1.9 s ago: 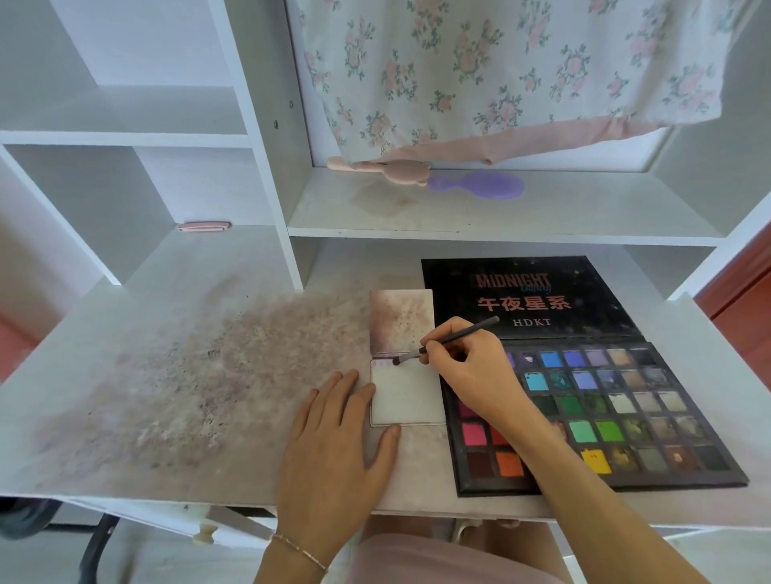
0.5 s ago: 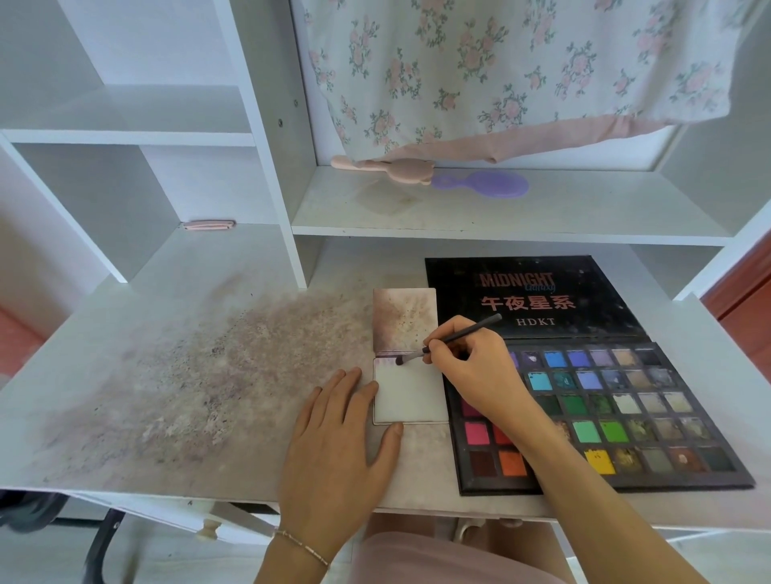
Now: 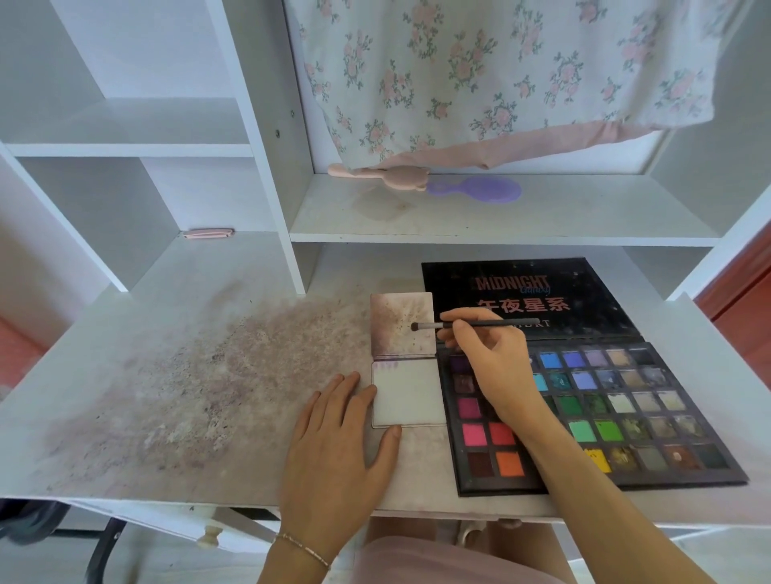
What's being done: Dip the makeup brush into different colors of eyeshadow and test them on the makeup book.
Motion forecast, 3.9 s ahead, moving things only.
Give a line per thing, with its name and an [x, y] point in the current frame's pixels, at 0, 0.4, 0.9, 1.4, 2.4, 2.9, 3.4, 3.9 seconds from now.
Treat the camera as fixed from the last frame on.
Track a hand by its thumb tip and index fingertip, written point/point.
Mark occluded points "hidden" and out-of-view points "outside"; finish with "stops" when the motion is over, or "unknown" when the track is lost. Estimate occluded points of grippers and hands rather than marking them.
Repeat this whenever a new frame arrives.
black makeup brush: [475, 324] [618, 332] [608, 341] [615, 339] [456, 336] [452, 343] stops
right hand: [453, 321]/[438, 316] [582, 324]/[575, 325] [575, 341]/[568, 343] [580, 340]/[573, 345] [430, 338]/[427, 340] stops

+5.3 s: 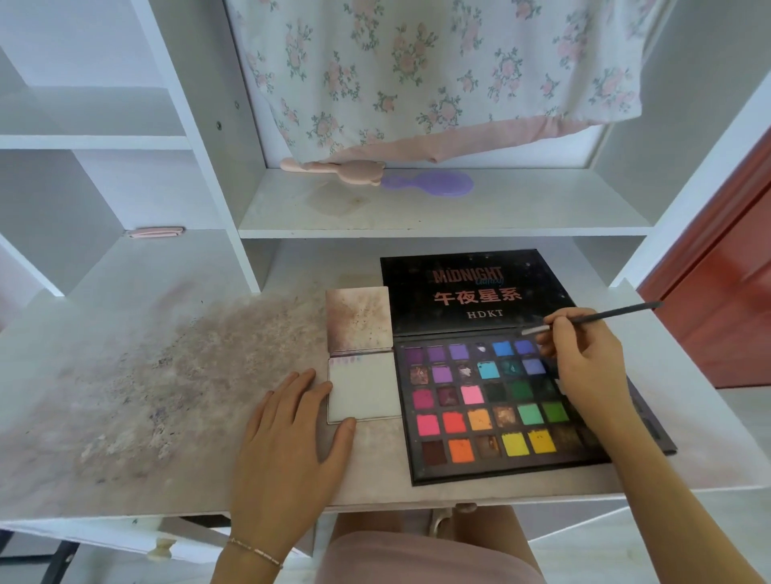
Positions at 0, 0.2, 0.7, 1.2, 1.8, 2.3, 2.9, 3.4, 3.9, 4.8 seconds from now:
black makeup brush: [587, 318] [593, 326] [576, 326] [589, 325] [442, 328] [412, 331] [411, 332] [411, 332] [438, 319] [609, 338]
right hand: [554, 315]/[543, 318] [563, 325]/[550, 329] [546, 329]/[539, 335] [557, 327]/[547, 333] [413, 331]/[411, 332] [388, 333]/[386, 335] [387, 334]/[383, 336] [387, 335]/[384, 336] [412, 319]/[403, 316] [575, 333]/[571, 333]

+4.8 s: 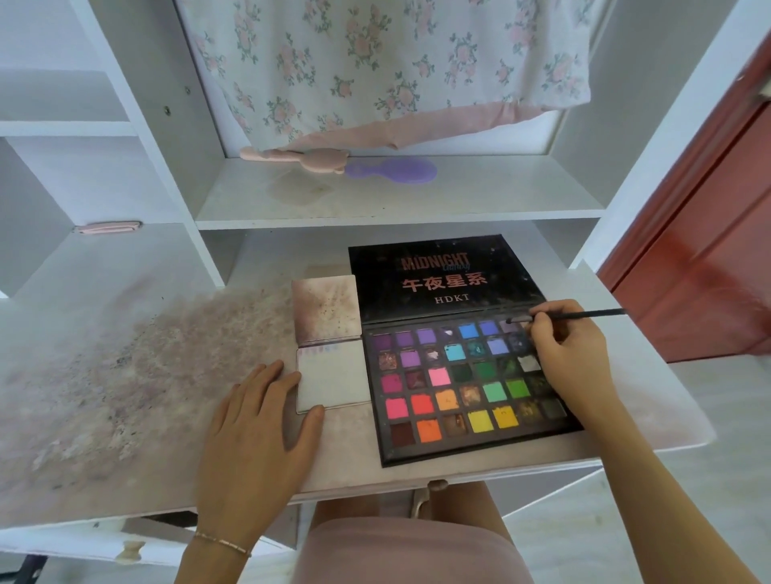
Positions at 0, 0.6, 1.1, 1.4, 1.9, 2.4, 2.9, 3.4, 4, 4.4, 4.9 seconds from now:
black makeup brush: [566, 315] [564, 314] [516, 315] [410, 317] [388, 322] [387, 323] [387, 323] [387, 325] [466, 305] [598, 307] [580, 310]
right hand: [535, 313]/[531, 312] [535, 312]/[531, 315] [481, 316]/[479, 314] [384, 322]/[382, 323] [364, 324]/[360, 324] [362, 326]/[359, 325] [363, 326]/[359, 326] [363, 328]/[358, 328] [441, 306]/[430, 299] [565, 306]/[558, 305] [553, 311]/[546, 315]

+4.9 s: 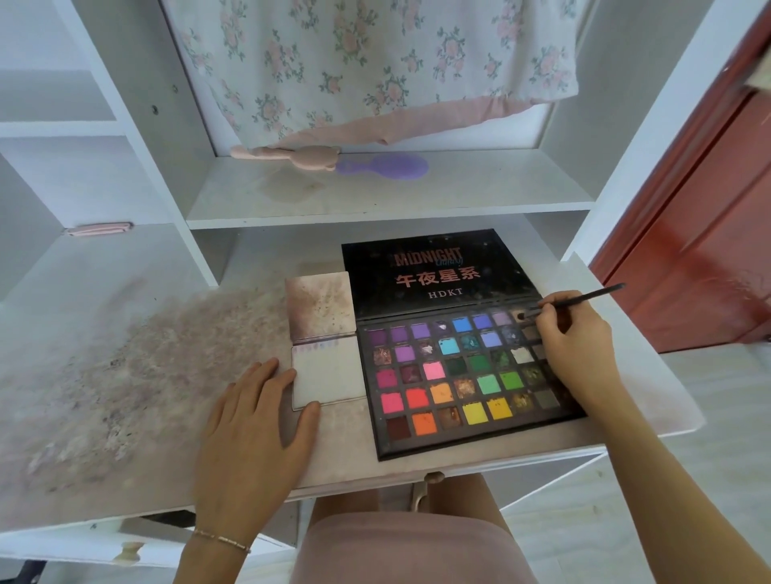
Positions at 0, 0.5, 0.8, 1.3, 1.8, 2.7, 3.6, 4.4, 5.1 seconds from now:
black makeup brush: [571, 301] [571, 301] [556, 303] [399, 311] [386, 314] [386, 314] [411, 303] [602, 297] [593, 296]
right hand: [545, 304]/[538, 307] [544, 304]/[539, 308] [523, 305]/[520, 306] [371, 319]/[367, 320] [360, 321]/[357, 320] [361, 320]/[357, 321] [383, 304]/[373, 300] [577, 297]/[563, 295] [567, 295]/[554, 301]

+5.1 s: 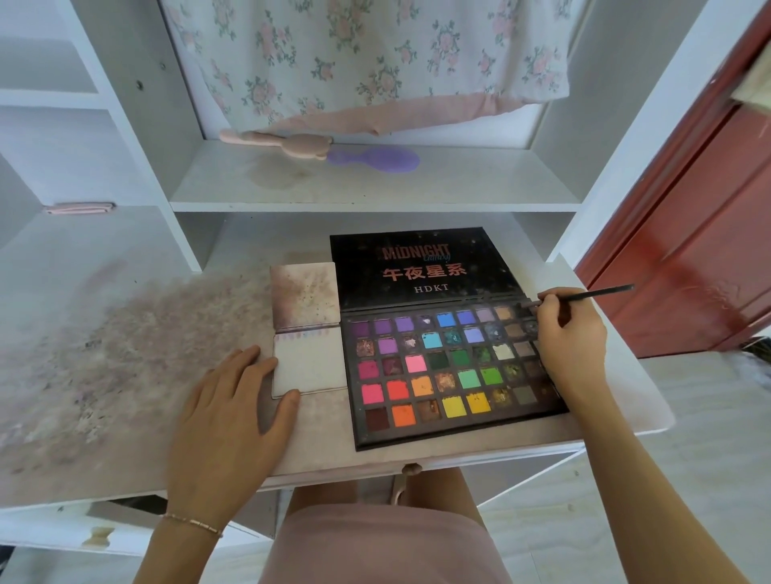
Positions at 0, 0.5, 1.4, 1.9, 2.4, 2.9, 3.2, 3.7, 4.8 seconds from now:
black makeup brush: [575, 296] [403, 300] [377, 306] [377, 307] [388, 301] [426, 308] [415, 326] [411, 323] [339, 316]
right hand: [549, 294]/[537, 299] [375, 302]/[368, 305] [354, 309]/[344, 315] [354, 309]/[345, 317] [363, 303]/[353, 299] [397, 304]/[382, 304] [385, 327]/[377, 332] [383, 327]/[376, 337] [317, 318]/[305, 319]

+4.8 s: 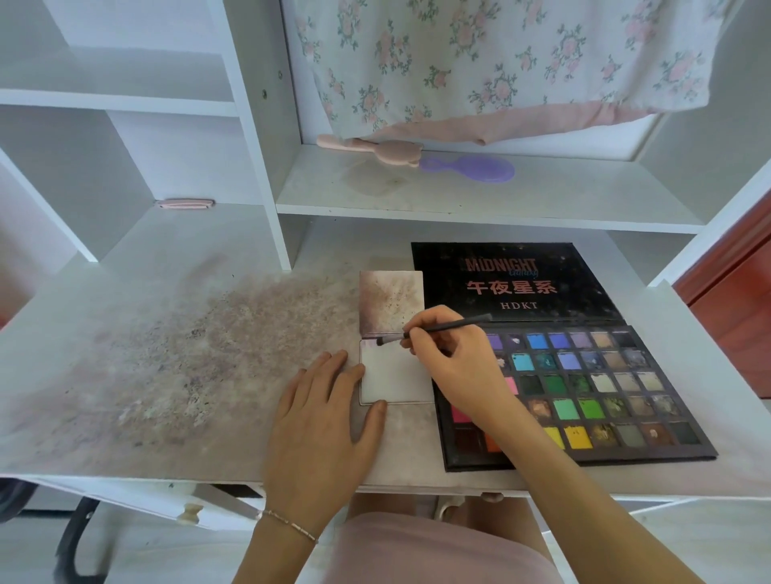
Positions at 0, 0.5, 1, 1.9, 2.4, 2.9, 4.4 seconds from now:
black makeup brush: [434, 329] [417, 329] [416, 331] [416, 330] [516, 320] [526, 341] [466, 324]
right hand: [409, 328]/[401, 329] [394, 328]/[389, 331] [393, 333]/[388, 334] [393, 330]/[387, 331] [482, 318]/[471, 310] [505, 338]/[494, 348] [430, 324]/[427, 322]

